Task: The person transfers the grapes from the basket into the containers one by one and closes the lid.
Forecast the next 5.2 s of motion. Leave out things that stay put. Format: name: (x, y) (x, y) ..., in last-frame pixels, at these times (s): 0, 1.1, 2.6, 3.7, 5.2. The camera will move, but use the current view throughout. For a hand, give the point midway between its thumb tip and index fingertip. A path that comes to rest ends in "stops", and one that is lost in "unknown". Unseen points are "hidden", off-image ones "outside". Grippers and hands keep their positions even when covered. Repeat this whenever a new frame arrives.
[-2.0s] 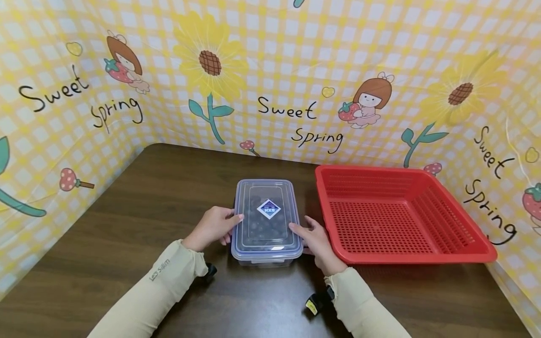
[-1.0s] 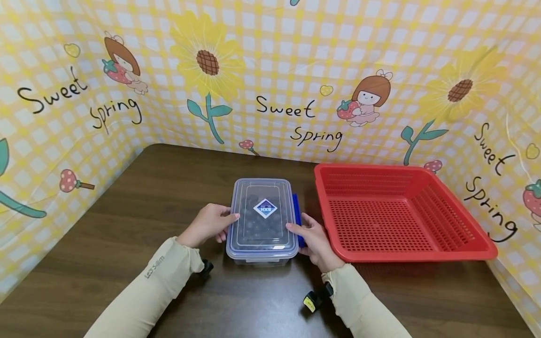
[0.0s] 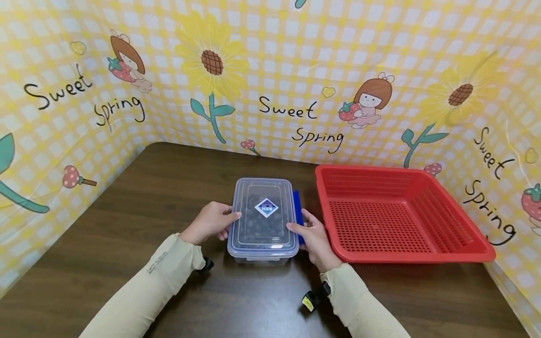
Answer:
left hand: (232, 216) (231, 215) (232, 215) (225, 210) (225, 206)

